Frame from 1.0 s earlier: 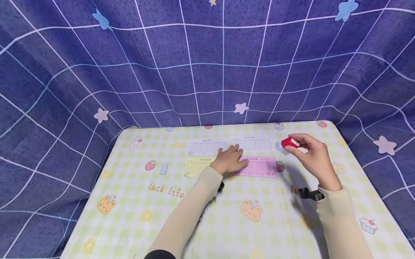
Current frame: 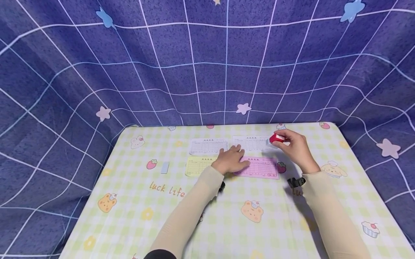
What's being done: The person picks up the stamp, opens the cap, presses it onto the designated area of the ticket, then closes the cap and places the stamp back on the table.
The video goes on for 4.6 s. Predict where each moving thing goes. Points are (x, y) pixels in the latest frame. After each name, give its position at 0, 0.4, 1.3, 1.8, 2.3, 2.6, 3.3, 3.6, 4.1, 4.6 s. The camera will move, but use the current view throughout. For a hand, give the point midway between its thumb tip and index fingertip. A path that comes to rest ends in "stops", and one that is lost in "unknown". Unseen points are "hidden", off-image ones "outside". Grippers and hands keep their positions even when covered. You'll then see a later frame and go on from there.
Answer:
red and white stamp: (275, 140) (274, 142) (270, 146) stops
right hand: (270, 138) (267, 140) (264, 144) stops

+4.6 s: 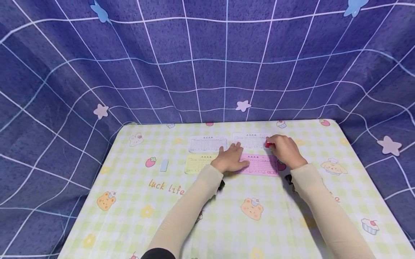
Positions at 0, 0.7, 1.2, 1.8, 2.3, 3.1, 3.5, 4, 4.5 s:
red and white stamp: (268, 145) (269, 144) (270, 144) (282, 134) (296, 127) (300, 128) (297, 129) (295, 129) (291, 130)
right hand: (265, 142) (266, 142) (266, 142) (281, 132) (295, 125) (299, 126) (296, 127) (294, 127) (290, 128)

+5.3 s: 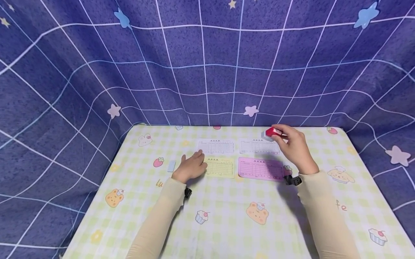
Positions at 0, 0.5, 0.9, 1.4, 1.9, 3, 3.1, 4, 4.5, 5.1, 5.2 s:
red and white stamp: (271, 133) (249, 136) (238, 140) (233, 142) (230, 147) stops
right hand: (269, 131) (244, 134) (233, 138) (227, 140) (225, 145) stops

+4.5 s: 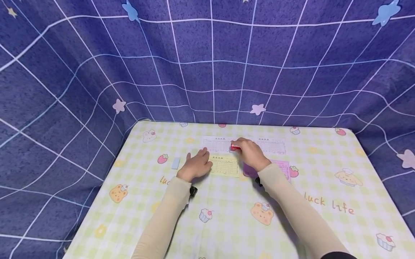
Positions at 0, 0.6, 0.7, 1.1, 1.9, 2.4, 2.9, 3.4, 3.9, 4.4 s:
red and white stamp: (235, 147) (234, 148) (234, 147) (235, 147) (234, 146) (245, 141) (255, 139) (270, 137) (280, 134) (283, 133)
right hand: (230, 146) (229, 146) (230, 146) (229, 145) (230, 144) (240, 139) (252, 137) (269, 135) (277, 132) (281, 131)

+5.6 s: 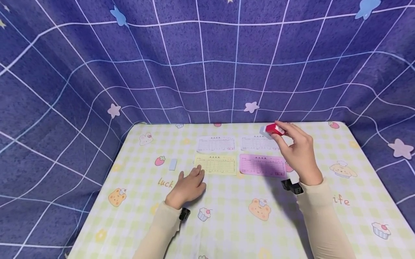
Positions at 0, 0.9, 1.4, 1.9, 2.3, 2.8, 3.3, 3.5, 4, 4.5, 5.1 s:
red and white stamp: (272, 129) (238, 149) (232, 161) (229, 165) (229, 167) stops
right hand: (269, 129) (233, 148) (225, 159) (223, 164) (223, 166) (223, 169) stops

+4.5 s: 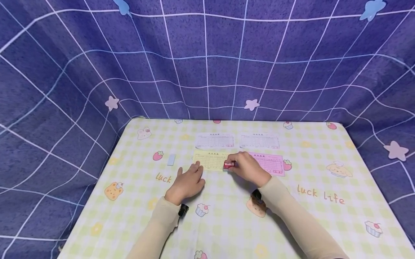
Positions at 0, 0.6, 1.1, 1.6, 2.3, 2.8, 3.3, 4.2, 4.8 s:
red and white stamp: (229, 165) (229, 165) (229, 165) (230, 164) (246, 143) (270, 133) (293, 125) (297, 125) (292, 126)
left hand: (199, 172) (199, 172) (199, 171) (199, 171) (199, 171) (199, 169) (188, 154) (171, 155) (170, 155)
right hand: (223, 167) (223, 168) (222, 167) (222, 165) (242, 143) (267, 132) (292, 124) (298, 123) (291, 123)

